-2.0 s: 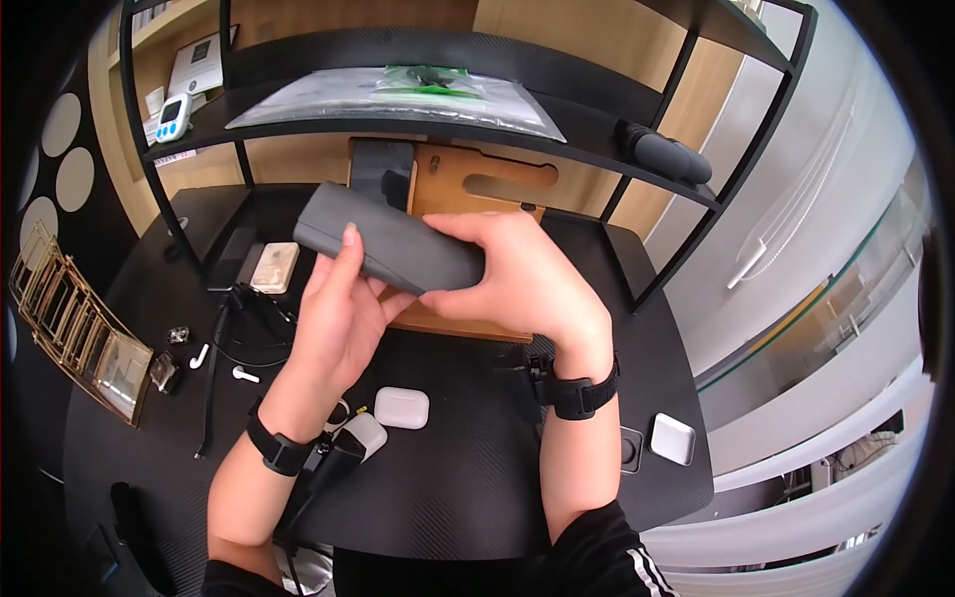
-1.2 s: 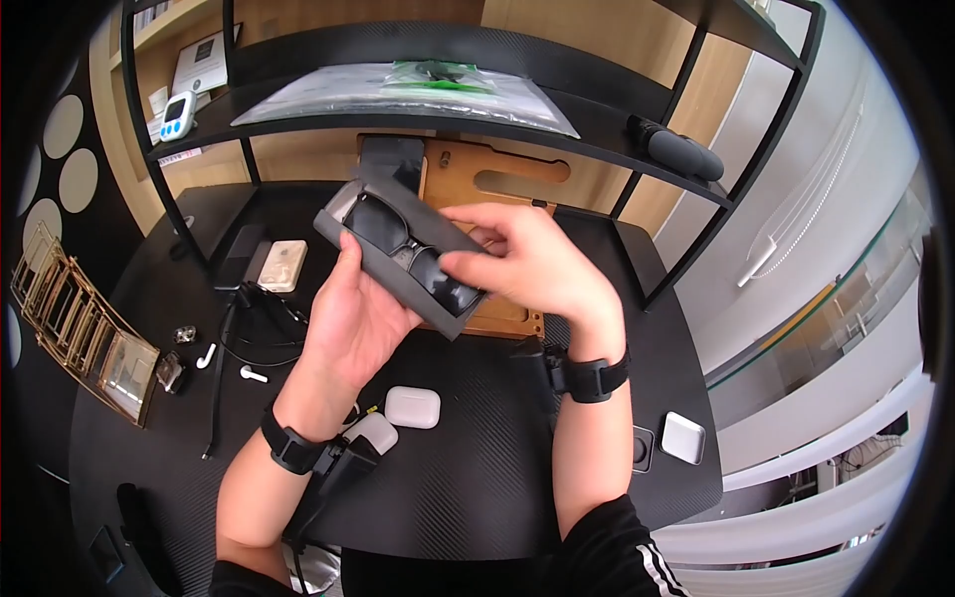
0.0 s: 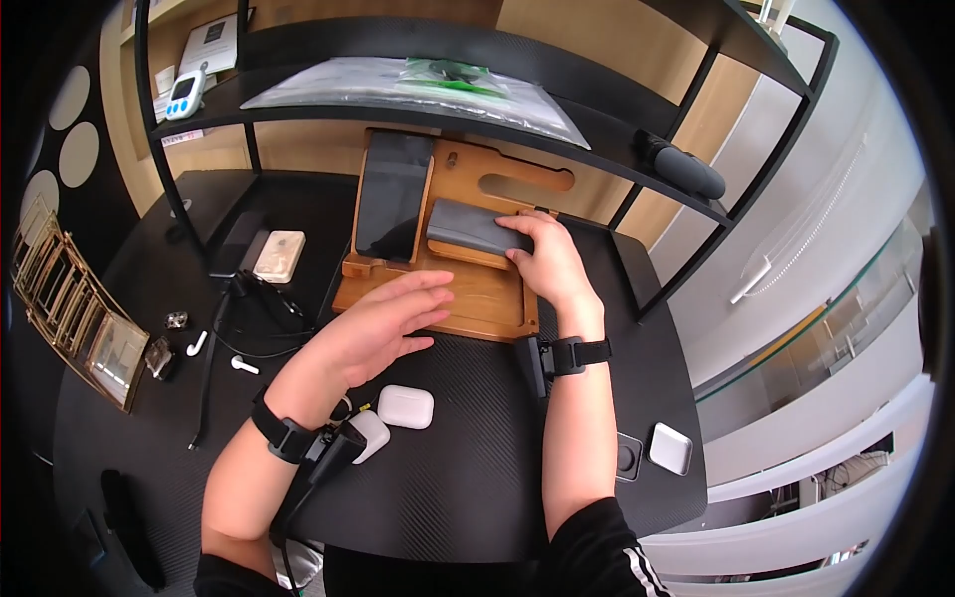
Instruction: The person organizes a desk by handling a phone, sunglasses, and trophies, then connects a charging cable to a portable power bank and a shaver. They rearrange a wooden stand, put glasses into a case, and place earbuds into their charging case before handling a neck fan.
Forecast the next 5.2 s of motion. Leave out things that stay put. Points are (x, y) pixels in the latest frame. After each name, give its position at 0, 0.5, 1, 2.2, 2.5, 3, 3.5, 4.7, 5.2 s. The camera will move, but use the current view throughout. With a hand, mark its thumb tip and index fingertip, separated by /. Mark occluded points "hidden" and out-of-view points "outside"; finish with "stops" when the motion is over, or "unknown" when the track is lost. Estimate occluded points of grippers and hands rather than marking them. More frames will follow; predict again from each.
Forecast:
metal tin base with black foam insert: (625, 457) (625, 457) (625, 457) (625, 457) (625, 457) (625, 457) (604, 444) (526, 411) (211, 351)
silver tin lid: (670, 449) (670, 449) (670, 449) (670, 449) (670, 449) (670, 449) (670, 449) (641, 425) (617, 408)
left hand: (436, 290)/(450, 278) (363, 235)/(334, 203) (356, 242)/(348, 247) (361, 259)/(364, 260) (328, 222)/(324, 219) (504, 460)/(520, 349) (554, 400)/(532, 385) (491, 381)/(519, 386) (174, 346)/(213, 341)
right hand: (509, 252)/(505, 222) (515, 306)/(554, 277) (536, 272)/(546, 280) (512, 273)/(541, 276) (577, 289)/(606, 269) (612, 492)/(625, 428) (591, 479)/(627, 412) (645, 459)/(660, 433) (364, 466)/(332, 433)

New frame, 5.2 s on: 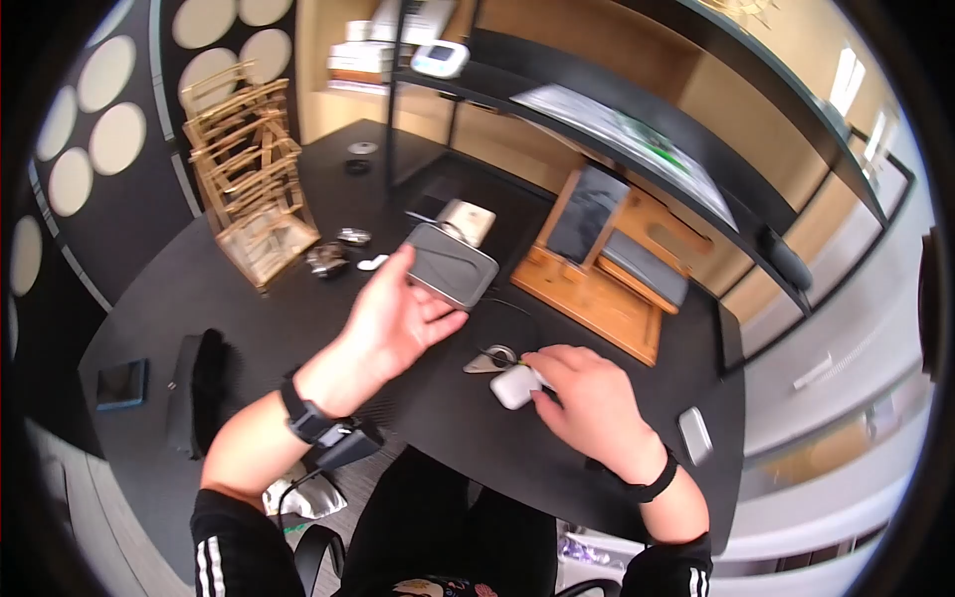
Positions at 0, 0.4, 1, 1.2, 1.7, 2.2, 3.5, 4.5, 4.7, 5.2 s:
metal tin base with black foam insert: (449, 266) (464, 314) (457, 319) (458, 322) (444, 309) (449, 312) (469, 327) stops
teardrop-shaped metal ring holder: (492, 360) (492, 360) (492, 360) (492, 360) (506, 346) (499, 354) (514, 328) (477, 332) stops
left hand: (408, 248)/(449, 259) (425, 293)/(458, 307) (431, 303)/(463, 311) (434, 304)/(465, 315) (417, 298)/(452, 305) (420, 297)/(453, 306) (436, 300)/(464, 309) (467, 330)/(472, 316) (466, 328)/(471, 314) (474, 339)/(470, 314)
right hand: (542, 395)/(533, 360) (498, 376)/(483, 364) (505, 360)/(501, 353) (508, 357)/(502, 352) (513, 345)/(512, 341) (504, 359)/(509, 352) (525, 350)/(540, 342) (491, 343)/(502, 325) (492, 352)/(494, 311) (487, 356)/(485, 308)

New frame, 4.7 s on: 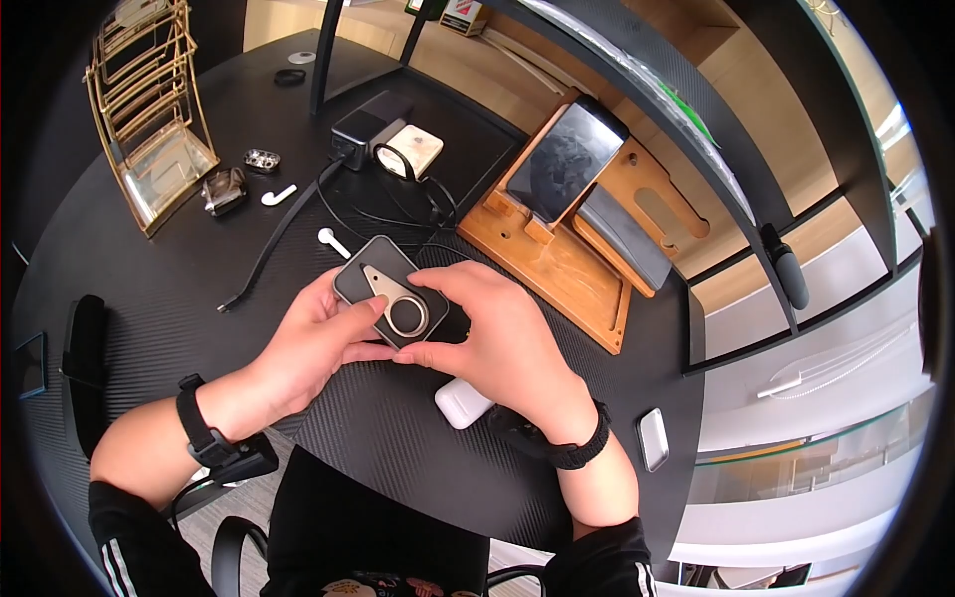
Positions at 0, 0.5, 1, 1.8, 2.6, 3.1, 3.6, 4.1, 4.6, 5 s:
metal tin base with black foam insert: (391, 293) (391, 298) (389, 303) (390, 312) (395, 307) (397, 309) (380, 294) (384, 308) (393, 323) (401, 333)
silver tin lid: (652, 439) (652, 439) (652, 439) (652, 439) (656, 437) (658, 435) (440, 287) (398, 310) (402, 325) (409, 334)
left hand: (382, 301)/(393, 278) (394, 319)/(392, 278) (395, 333)/(369, 253) (393, 323)/(387, 279) (384, 307)/(388, 271) (383, 305)/(389, 275) (348, 269)/(372, 267) (350, 278)/(374, 272) (378, 305)/(386, 283) (398, 337)/(406, 292)
right hand: (417, 340)/(426, 280) (411, 345)/(412, 275) (403, 350)/(413, 292) (424, 337)/(424, 299) (641, 431)/(671, 390) (641, 434)/(677, 383) (426, 310)/(472, 287) (386, 370)/(391, 280) (386, 377)/(402, 281) (396, 391)/(421, 271)

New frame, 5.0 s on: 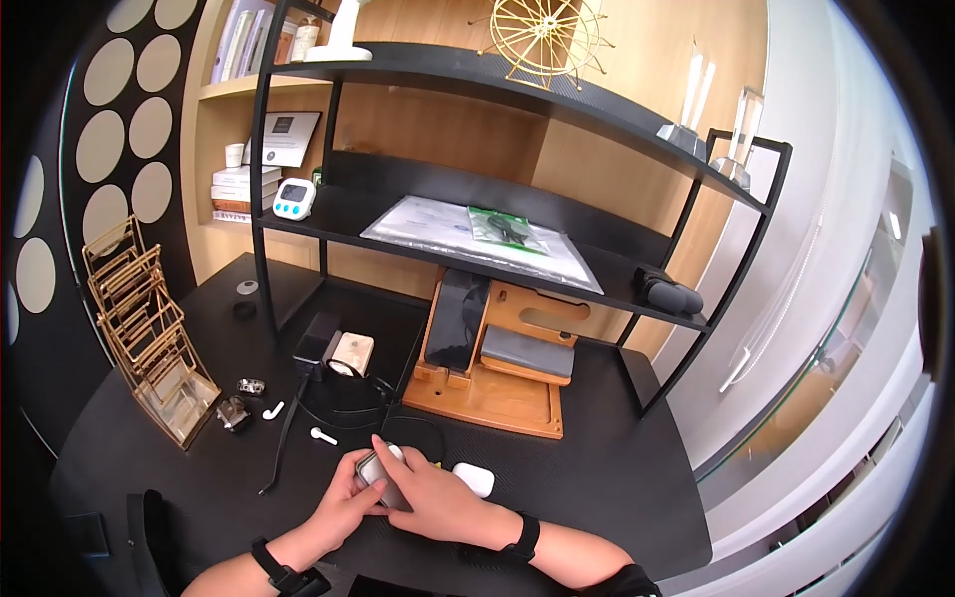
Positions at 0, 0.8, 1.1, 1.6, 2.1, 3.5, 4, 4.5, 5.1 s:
metal tin base with black foam insert: (382, 478) (392, 485) (391, 492) (380, 484) (359, 470) (356, 467) (353, 468) (354, 470) hidden
silver tin lid: (382, 475) (393, 481) (394, 489) (386, 482) (364, 466) (363, 463) (361, 464) (362, 465) (366, 455)
clear crystal trophy: (689, 107) (689, 107) (689, 107) (689, 107) (689, 107) (658, 395) (618, 366) (585, 347) (586, 348)
left hand: (381, 481)/(378, 453) (359, 463)/(381, 457) (366, 468)/(382, 463) (345, 450)/(365, 452) (326, 439)/(343, 444) (326, 441)/(342, 436) stops
right hand: (391, 513)/(378, 438) (390, 476)/(389, 455) (388, 487)/(398, 467) (399, 497)/(392, 443) (719, 87)/(746, 86) (629, 412)/(639, 405) (606, 375)/(610, 366) (575, 341)/(585, 341) (760, 194)/(759, 190)

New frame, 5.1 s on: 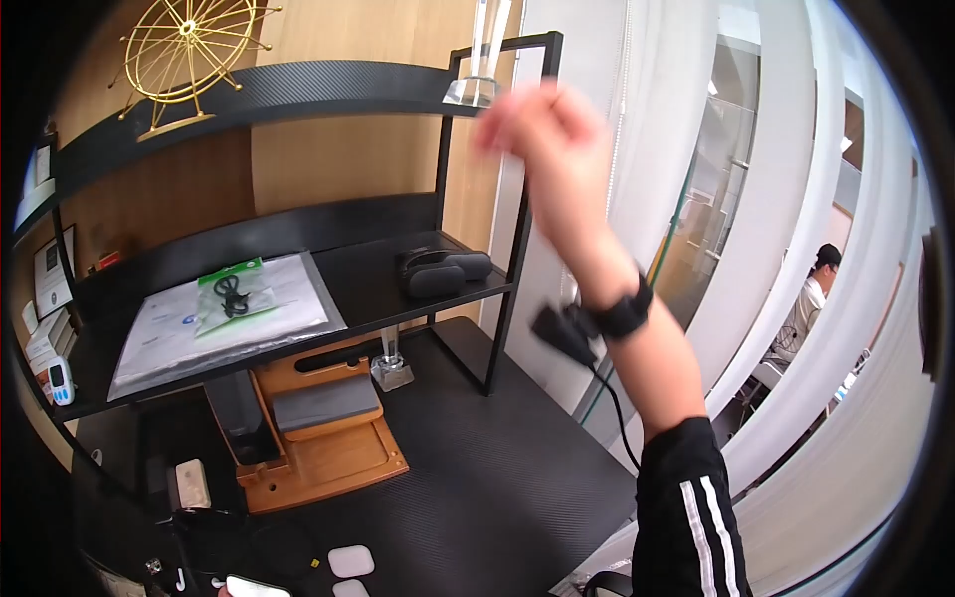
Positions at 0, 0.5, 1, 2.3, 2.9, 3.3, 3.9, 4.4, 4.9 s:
clear crystal trophy: (482, 57) (480, 52) (563, 44) (430, 342) (428, 339) (424, 337) (422, 334) (425, 345) (425, 345)
left hand: (227, 596)/(234, 579) (222, 595)/(232, 583) (223, 592)/(234, 581) outside/(254, 572) (402, 349)/(367, 333) (395, 351)/(384, 347) (408, 359)/(379, 345) (472, 419)/(430, 392) (215, 452)/(223, 455)
right hand: (499, 115)/(497, 109) (473, 57)/(503, 48) (522, 48)/(547, 37) (427, 348)/(438, 328) (429, 351)/(436, 334) (425, 353)/(433, 338) (418, 350)/(423, 331) (430, 376)/(438, 340) (372, 402)/(368, 407)

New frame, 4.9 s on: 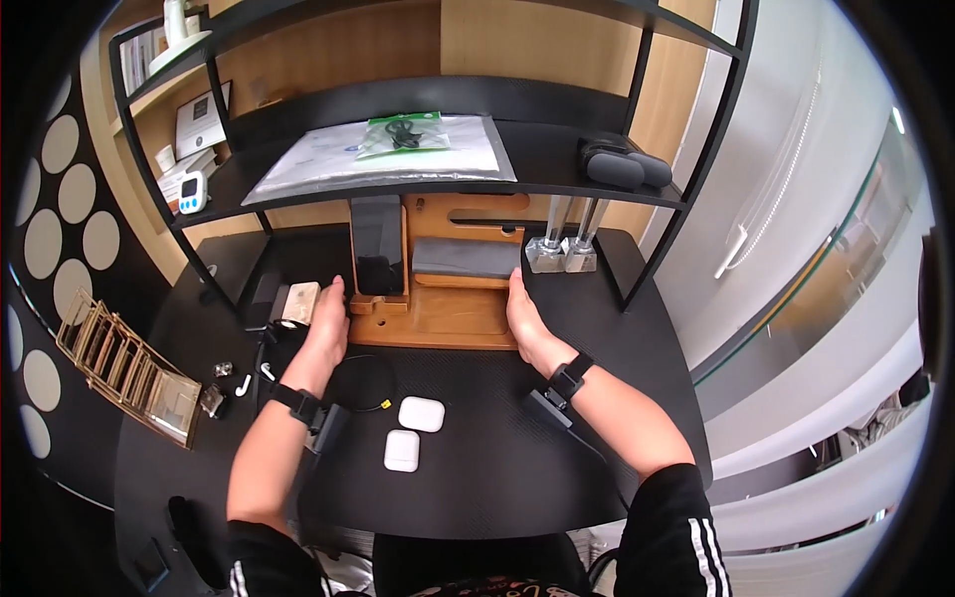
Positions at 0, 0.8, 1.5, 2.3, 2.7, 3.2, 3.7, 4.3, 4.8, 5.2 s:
metal tin base with black foam insert: (308, 422) (308, 422) (308, 422) (308, 422) (308, 422) (308, 422) (308, 422) (308, 422) (288, 422) (459, 359)
silver tin lid: (308, 421) (308, 421) (308, 421) (308, 421) (308, 421) (308, 421) (308, 421) (308, 421) (288, 421) (459, 358)
clear crystal trophy: (549, 236) (549, 236) (549, 236) (542, 237) (534, 235) stops
clear crystal trophy: (583, 239) (583, 239) (583, 237) (573, 236) (567, 234) stops
left hand: (337, 276)/(344, 283) (352, 280)/(359, 283) (349, 285)/(355, 282) (354, 285)/(361, 281) (357, 284)/(364, 280) (346, 290)/(355, 283) (347, 294)/(360, 291) (250, 447)/(243, 413) (254, 455)/(254, 428) (255, 458)/(250, 425)
right hand: (514, 269)/(506, 278) (502, 259)/(505, 271) (574, 235)/(609, 226) (549, 229)/(585, 209) (536, 231)/(579, 210) (587, 243)/(593, 251) (507, 300)/(499, 301) (330, 433)/(316, 393) (307, 454)/(285, 402) (453, 370)/(449, 327)

